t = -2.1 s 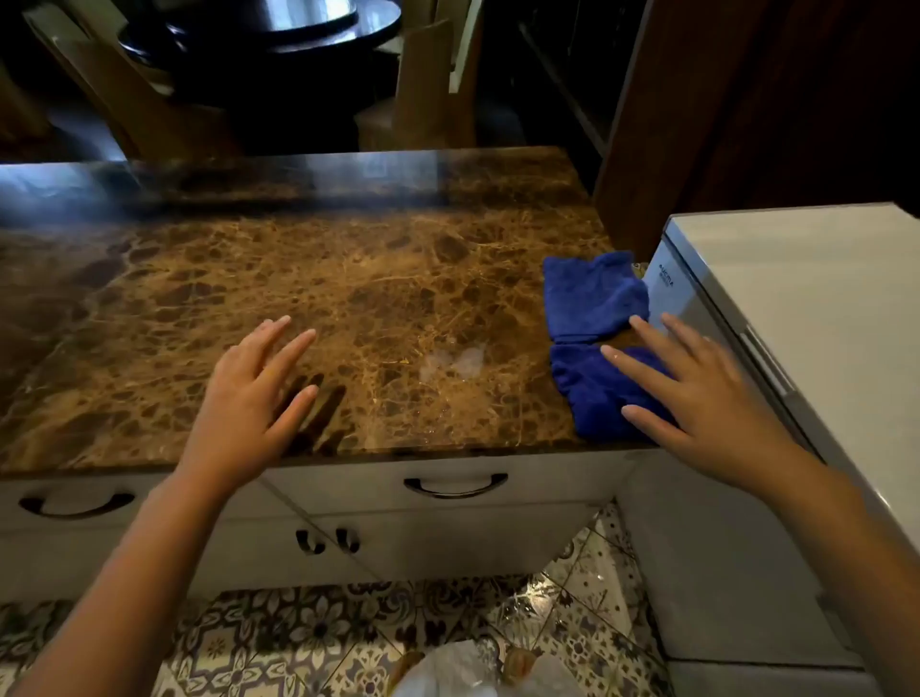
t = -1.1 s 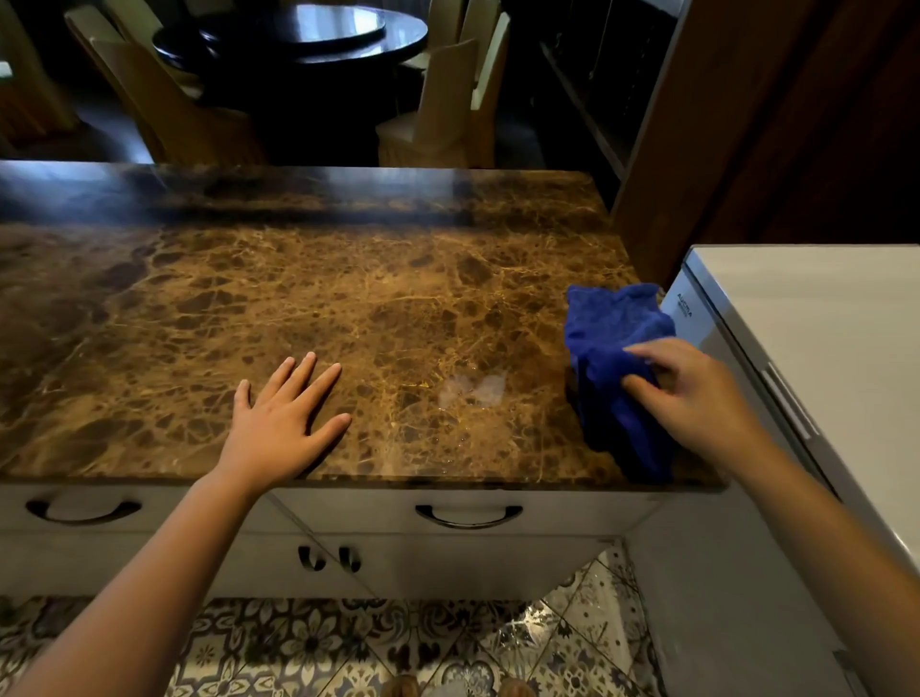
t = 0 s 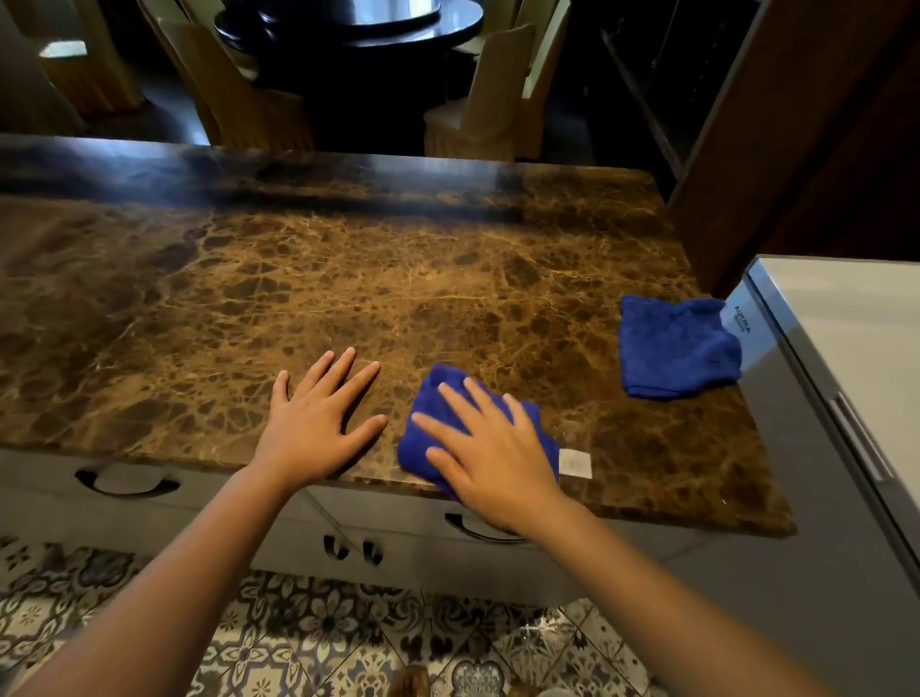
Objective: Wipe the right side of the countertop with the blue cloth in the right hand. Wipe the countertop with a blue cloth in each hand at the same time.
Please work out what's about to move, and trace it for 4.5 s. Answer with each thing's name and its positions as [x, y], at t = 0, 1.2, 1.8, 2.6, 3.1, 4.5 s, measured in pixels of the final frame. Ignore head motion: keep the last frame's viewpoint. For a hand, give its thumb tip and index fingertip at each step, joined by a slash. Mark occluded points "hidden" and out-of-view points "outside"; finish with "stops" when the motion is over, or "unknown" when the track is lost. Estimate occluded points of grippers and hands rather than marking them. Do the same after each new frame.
dark blue cloth: [471, 434] [450, 460] [701, 455] [700, 464] [721, 465] [743, 462]
blue cloth: [677, 345] [677, 345] [677, 345] [677, 345] [677, 345] [548, 300]
left hand: [383, 412]/[377, 358] [381, 414]/[375, 360] [383, 414]/[378, 359] [383, 416]/[376, 357] [558, 343]/[561, 287] [555, 319]/[544, 290]
right hand: [428, 446]/[416, 414] [458, 501]/[455, 475] [697, 470]/[682, 425] [687, 482]/[667, 417] [673, 474]/[656, 420] [699, 459]/[652, 393]

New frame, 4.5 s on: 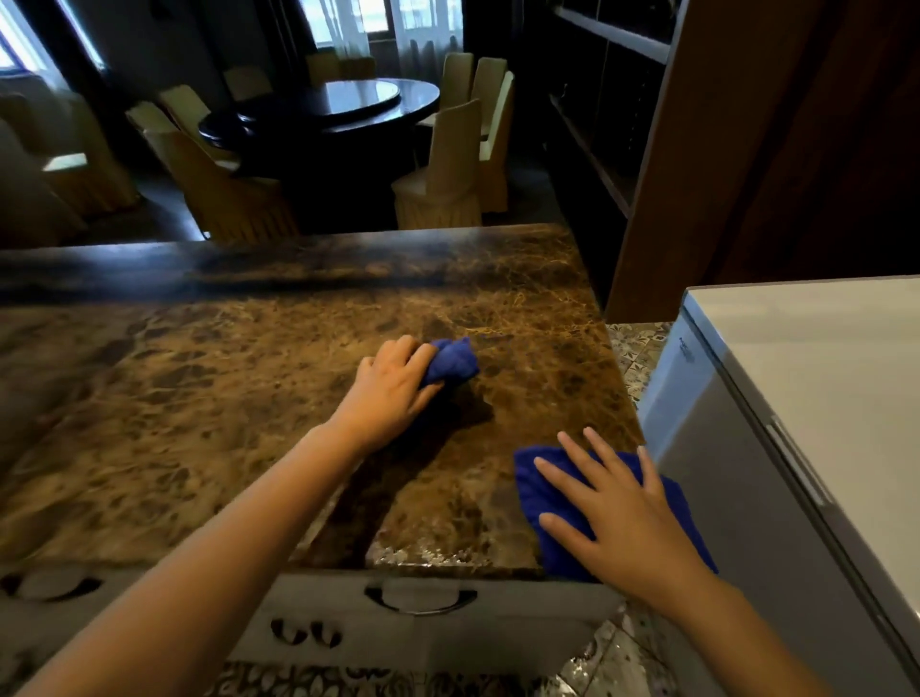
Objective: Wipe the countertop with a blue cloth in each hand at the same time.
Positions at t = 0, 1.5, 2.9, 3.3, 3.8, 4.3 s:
blue cloth: [436, 364] [298, 399] [272, 439] [372, 370] [415, 467] [413, 561]
left hand: [443, 382]/[437, 354] [341, 410]/[337, 374] [290, 446]/[288, 406] [387, 379]/[385, 349] [429, 506]/[445, 442] [417, 614]/[442, 546]
right hand: [556, 514]/[535, 446] [526, 506]/[518, 460] stops

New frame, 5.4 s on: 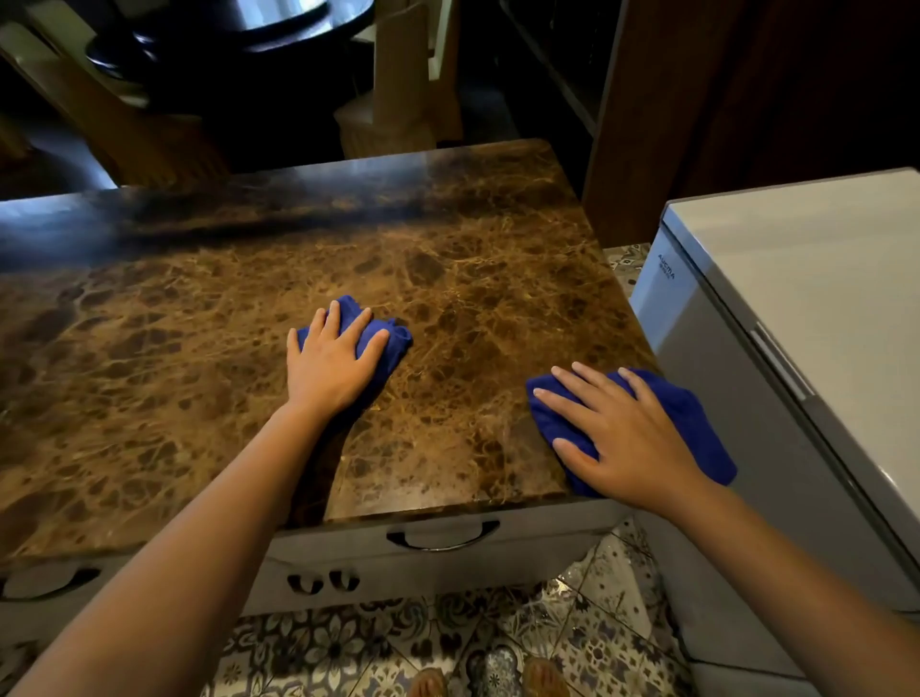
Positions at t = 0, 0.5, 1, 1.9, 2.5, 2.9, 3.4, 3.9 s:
blue cloth: [356, 345] [417, 313] [494, 421] [499, 540] [496, 298] [577, 304] [591, 312] [581, 313]
left hand: [382, 332]/[367, 307] [441, 324]/[427, 295] [517, 457]/[523, 400] [496, 566]/[518, 517] [489, 311]/[495, 261] [578, 314]/[581, 269] [580, 333]/[599, 295] [516, 310]/[517, 266]
right hand: [554, 435]/[536, 388] [553, 434]/[539, 388] [562, 420]/[544, 380] stops

